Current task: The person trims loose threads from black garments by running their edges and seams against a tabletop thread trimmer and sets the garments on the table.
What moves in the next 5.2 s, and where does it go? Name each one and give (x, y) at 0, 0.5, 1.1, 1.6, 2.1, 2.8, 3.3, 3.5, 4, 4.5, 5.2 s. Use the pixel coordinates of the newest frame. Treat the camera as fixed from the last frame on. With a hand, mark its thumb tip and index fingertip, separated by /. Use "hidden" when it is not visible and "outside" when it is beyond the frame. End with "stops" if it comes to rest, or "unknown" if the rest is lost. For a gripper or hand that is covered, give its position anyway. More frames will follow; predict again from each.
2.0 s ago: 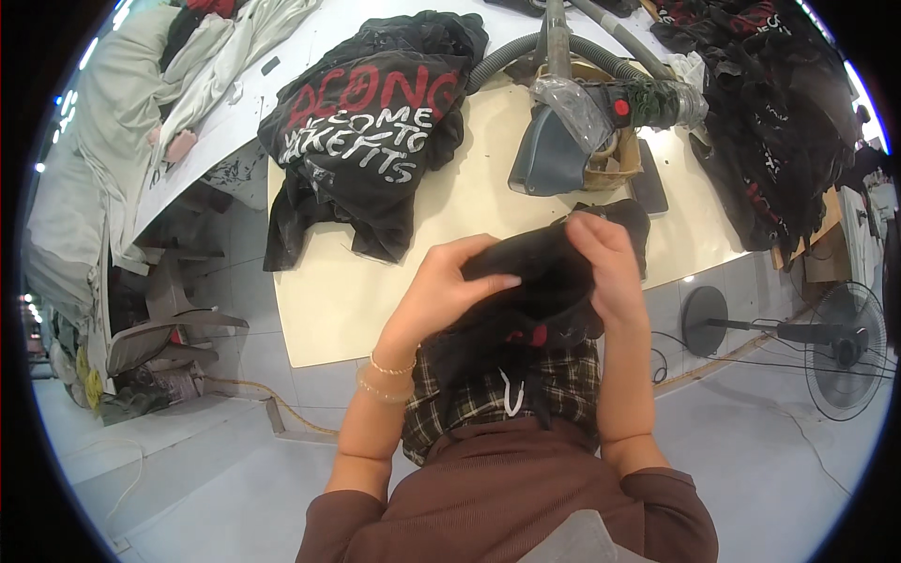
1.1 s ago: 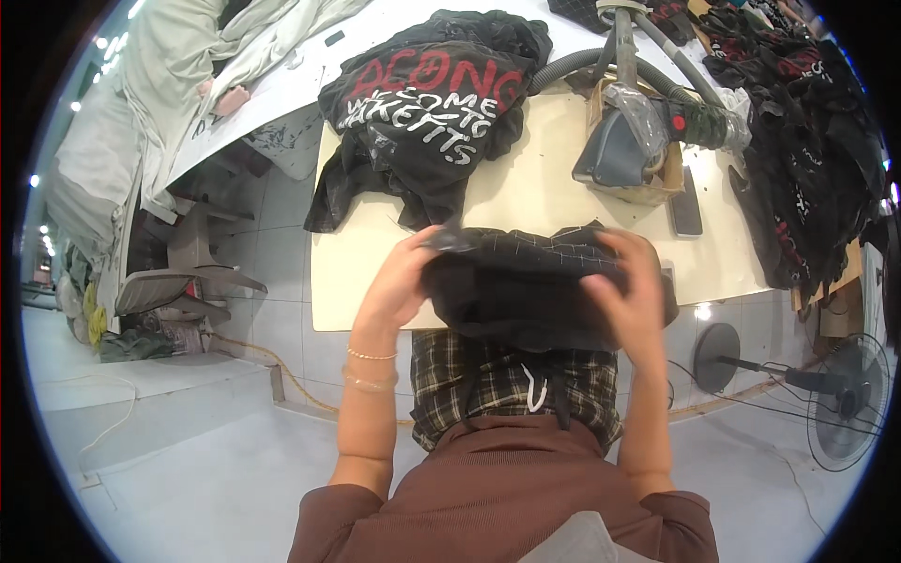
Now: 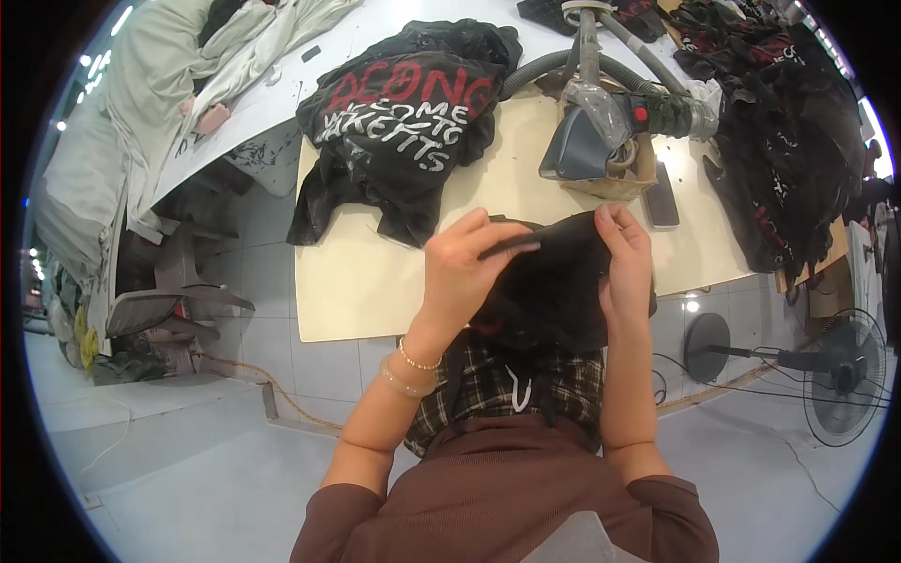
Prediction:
black T-shirt: (549, 286) (555, 267) (545, 282) (520, 341) hidden hidden hidden hidden hidden hidden hidden
black T-shirt with red and white lettering: (397, 135) (397, 135) (397, 135) (397, 135) (397, 135) (399, 135) (381, 84) (365, 77) (177, 197) (351, 302) (443, 288)
left hand: (521, 247)/(520, 226) (541, 194)/(528, 192) (516, 222)/(500, 218) (483, 307)/(480, 312) (406, 243)/(421, 259) (377, 170)/(375, 190) outside unknown
right hand: (600, 208)/(594, 214) (616, 194)/(602, 192) (579, 252)/(589, 230) (549, 347)/(530, 300) unknown

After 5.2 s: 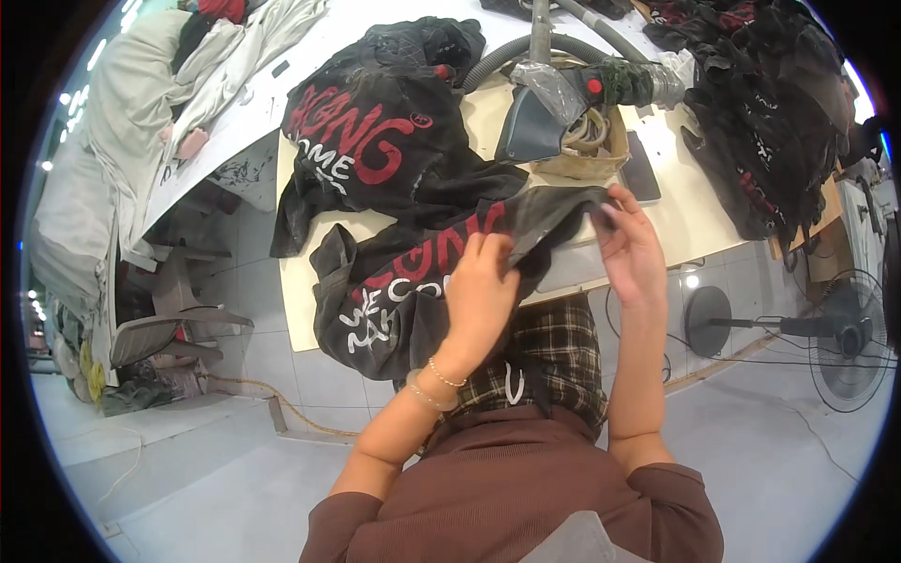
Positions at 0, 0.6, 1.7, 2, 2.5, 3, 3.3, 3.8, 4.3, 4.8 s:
black T-shirt with red and white lettering: (422, 284) (408, 277) (436, 284) (439, 273) (446, 273) (445, 277) (444, 276) (443, 275) (440, 278) (433, 275)
left hand: (508, 265)/(504, 249) (476, 248)/(475, 235) (507, 226)/(506, 204) (492, 197)/(481, 181) (499, 201)/(489, 190) (482, 196)/(476, 203) (488, 192)/(480, 198) (482, 186)/(473, 192) (485, 206)/(477, 193) (508, 216)/(501, 191)
right hand: (607, 210)/(604, 188) (515, 255)/(520, 230) (533, 227)/(538, 197) (529, 205)/(537, 199) (542, 194)/(523, 193) (551, 194)/(529, 187) (560, 196)/(535, 185) (552, 195)/(528, 185) (543, 190)/(527, 184) (540, 203)/(527, 201)

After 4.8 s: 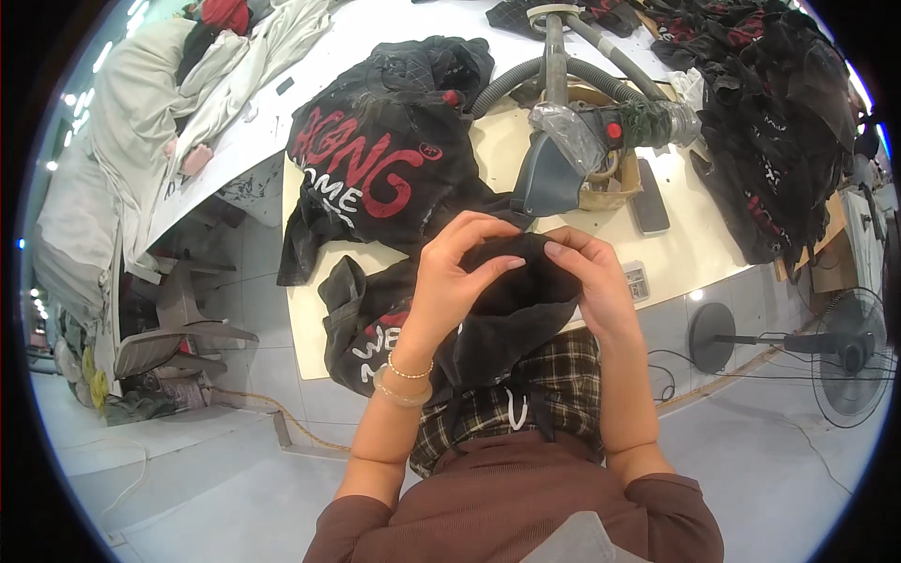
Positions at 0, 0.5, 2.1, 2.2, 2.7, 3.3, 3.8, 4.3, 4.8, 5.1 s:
left hand: (518, 261)/(512, 235) (515, 246)/(511, 231) (510, 227)/(505, 227) (509, 228)/(504, 227) (512, 277)/(502, 247) (481, 266)/(486, 249) (484, 286)/(495, 269) (484, 303)/(495, 291) (471, 304)/(480, 295) (471, 299)/(466, 301)
right hand: (550, 247)/(537, 243) (532, 248)/(534, 241) (531, 226)/(523, 227) (532, 227)/(525, 225) (548, 269)/(555, 237) (544, 258)/(559, 249) (555, 258)/(553, 258) (539, 297)/(545, 269) (632, 226)/(632, 232) (596, 229)/(590, 243)

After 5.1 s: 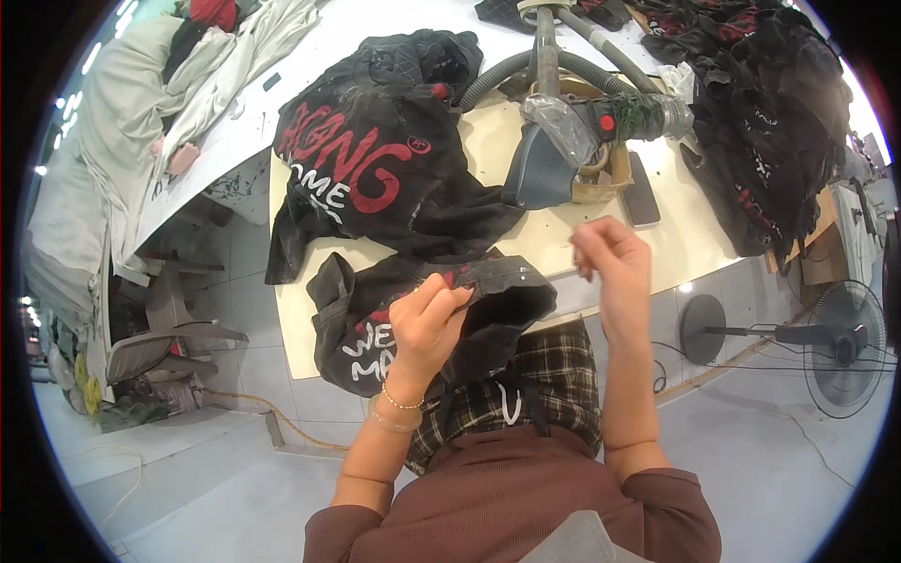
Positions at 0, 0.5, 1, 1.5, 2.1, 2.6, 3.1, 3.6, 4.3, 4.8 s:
black T-shirt with red and white lettering: (427, 318) (429, 318) (427, 317) (429, 317) (432, 314) (430, 310) (432, 312) (433, 313) (460, 318) (485, 289)
left hand: (463, 293)/(458, 296) (489, 280)/(486, 281) (506, 298)/(502, 308) (515, 285)/(511, 287) (494, 234)/(486, 226) (497, 226)/(486, 223) (492, 222)/(482, 223) (492, 225)/(479, 230) (466, 260)/(456, 248) (424, 239)/(411, 234)
right hand: (590, 222)/(583, 236) (529, 279)/(531, 253) (538, 263)/(538, 259) (532, 263)/(537, 265) (550, 237)/(563, 233) (532, 223)/(547, 238) (538, 232)/(557, 246) (528, 223)/(546, 236) (614, 258)/(616, 271) (669, 231)/(664, 232)

